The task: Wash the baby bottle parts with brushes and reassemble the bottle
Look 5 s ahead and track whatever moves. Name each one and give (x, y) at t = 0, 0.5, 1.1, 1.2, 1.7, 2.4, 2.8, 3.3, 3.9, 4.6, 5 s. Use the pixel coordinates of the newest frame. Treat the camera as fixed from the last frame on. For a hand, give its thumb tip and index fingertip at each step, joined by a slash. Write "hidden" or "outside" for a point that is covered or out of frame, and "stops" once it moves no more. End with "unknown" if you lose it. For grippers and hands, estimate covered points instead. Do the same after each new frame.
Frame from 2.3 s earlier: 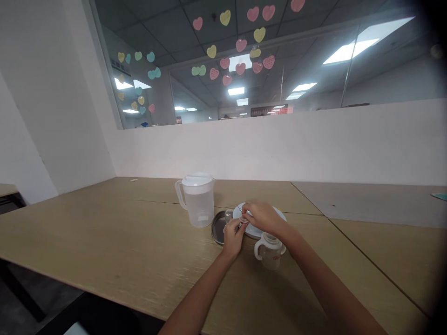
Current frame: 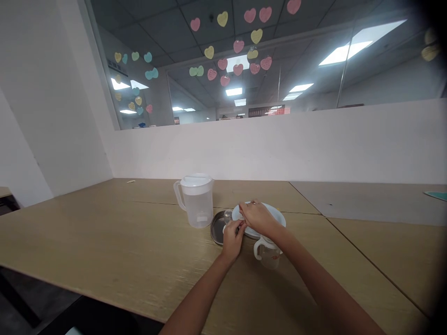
thin wire straw brush: (241, 209) (241, 217) (242, 208) (241, 202) (259, 210) (252, 223) stops
silicone nipple with weighted straw: (242, 222) (242, 224) (243, 223) (243, 223) (242, 222) (242, 222) (245, 213) (263, 222) (262, 191) (260, 206) (262, 217)
white screw collar ring: (225, 229) (225, 229) (225, 229) (225, 229) (225, 229) hidden hidden (231, 231) (232, 226) (240, 226) (239, 222)
left hand: (245, 224)/(248, 224) (246, 225)/(249, 225) (247, 225)/(250, 227) (247, 225)/(250, 227) (247, 225)/(249, 223) (246, 226)/(248, 223) (247, 229)/(245, 217) (225, 229)/(230, 220) (228, 222)/(229, 222) (240, 224)/(238, 222) (236, 221)/(235, 219)
right hand: (244, 214)/(243, 213) (242, 215)/(244, 219) (243, 212)/(243, 212) (242, 210)/(244, 210) (262, 202)/(263, 201) (256, 216)/(250, 212) (245, 216)/(242, 216) (264, 225)/(263, 225) (261, 192)/(260, 195) (258, 204)/(259, 209) (264, 225)/(261, 219)

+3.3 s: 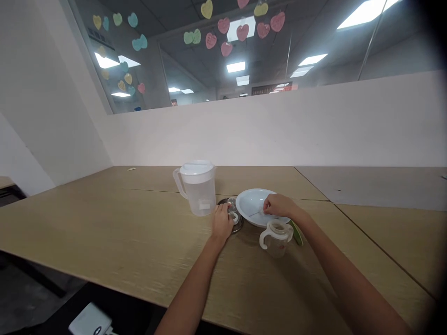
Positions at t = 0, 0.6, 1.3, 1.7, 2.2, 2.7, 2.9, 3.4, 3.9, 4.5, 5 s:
silicone nipple with weighted straw: (266, 208) (267, 177) (266, 194) (267, 205) (274, 210) (250, 209) (236, 203) (233, 207) (244, 204) (261, 189) (274, 198)
white screw collar ring: (233, 218) (234, 214) (243, 214) (242, 211) (240, 207) (246, 207) (242, 209) (242, 209) (247, 203) (269, 193) (274, 203)
left hand: (227, 215)/(233, 207) (231, 210)/(231, 209) (243, 212)/(241, 210) (238, 209)/(237, 206) (235, 208)/(239, 201) (245, 216)/(245, 211) (242, 215)/(242, 210) (235, 209)/(236, 207) (242, 214)/(243, 209) (264, 230)/(253, 205) (273, 245)/(265, 212)
right hand: (267, 211)/(266, 212) (267, 179)/(265, 182) (264, 192)/(264, 197) (270, 213)/(266, 207) (271, 220)/(274, 213) (252, 228)/(241, 203) (243, 213)/(240, 211) (242, 209)/(240, 207) (244, 209)/(244, 202) (259, 200)/(262, 192) (265, 203)/(264, 202)

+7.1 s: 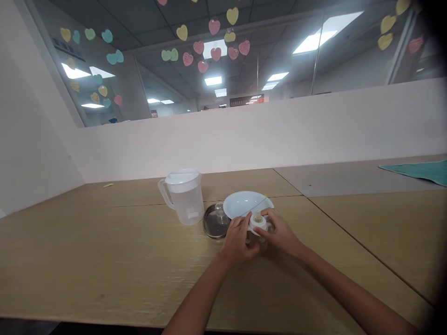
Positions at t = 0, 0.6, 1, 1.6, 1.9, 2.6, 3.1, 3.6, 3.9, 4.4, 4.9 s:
clear dome bottle cap: (220, 212) (220, 212) (220, 212) (220, 212) (220, 212) (220, 212) (220, 212) (221, 213) (220, 214) (218, 215) (251, 216)
left hand: (257, 243)/(253, 213) (259, 244)/(256, 214) (264, 243)/(254, 215) (259, 245)/(255, 215) (259, 245)/(255, 215) (258, 243)/(251, 211) (223, 213)/(211, 199) (221, 226)/(222, 207) (221, 222)/(220, 206) (220, 218)/(217, 210) (253, 226)/(240, 207)
right hand: (257, 227)/(259, 218) (261, 227)/(255, 213) (259, 228)/(254, 216) (258, 228)/(257, 218) (263, 227)/(257, 218) (261, 228)/(258, 219) (261, 227)/(257, 217) (259, 231)/(255, 215) (257, 237)/(254, 217) stops

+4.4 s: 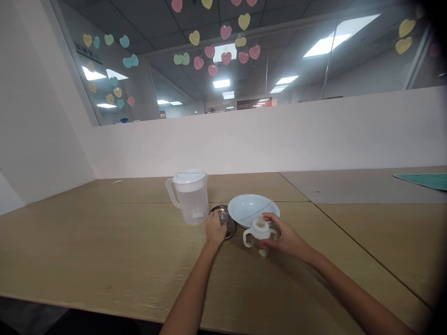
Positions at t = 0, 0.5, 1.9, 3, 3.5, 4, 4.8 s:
clear dome bottle cap: (223, 216) (257, 219) (261, 222) (261, 223) (261, 223) (260, 222) (264, 220)
left hand: (225, 219)/(222, 211) (258, 229)/(246, 209) (266, 235)/(260, 213) (264, 233)/(260, 214) (264, 232)/(261, 214) (252, 231)/(241, 206) (269, 247)/(252, 212)
right hand: (263, 242)/(260, 218) (261, 240)/(259, 215) (263, 236)/(261, 213) (263, 235)/(262, 213) (262, 234)/(261, 213) (264, 234)/(264, 208) (265, 231)/(263, 210)

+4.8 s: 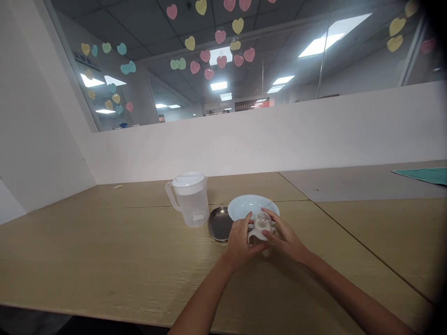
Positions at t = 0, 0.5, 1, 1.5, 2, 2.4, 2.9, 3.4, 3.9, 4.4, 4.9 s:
clear dome bottle cap: (263, 221) (263, 221) (264, 220) (267, 218) (281, 207) (269, 213) (266, 211) (248, 210) stops
left hand: (270, 247)/(252, 213) (271, 244)/(263, 223) (271, 245)/(262, 220) (271, 243)/(263, 224) (271, 245)/(262, 221) (272, 245)/(263, 221) (271, 245)/(262, 221) stops
right hand: (265, 231)/(262, 210) (265, 229)/(261, 212) (265, 227)/(260, 213) (267, 226)/(265, 209) (277, 212)/(284, 201) (271, 217)/(272, 207) (273, 218)/(267, 207) (275, 216)/(270, 205) (264, 229)/(263, 213) (276, 215)/(272, 206) (272, 226)/(269, 208)

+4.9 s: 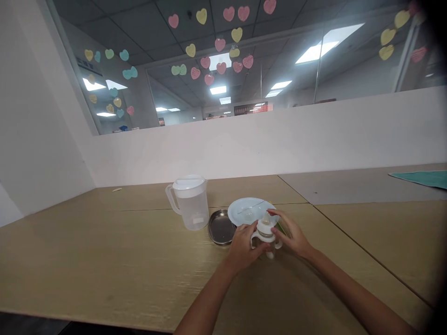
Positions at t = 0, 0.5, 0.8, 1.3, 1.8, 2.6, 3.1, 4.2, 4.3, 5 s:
silicone nipple with weighted straw: (266, 220) (267, 214) (279, 204) (285, 203) (294, 199) (299, 199) (296, 202) (275, 213) stops
white screw collar ring: (265, 226) (267, 221) (277, 210) (283, 205) (293, 199) (299, 198) (295, 201) (273, 214) stops
right hand: (272, 229)/(270, 211) (270, 223)/(266, 213) (280, 214)/(280, 203) (286, 209)/(289, 202) (295, 204)/(301, 200) (298, 203)/(305, 201) (293, 207)/(298, 202) (272, 220)/(275, 211) stops

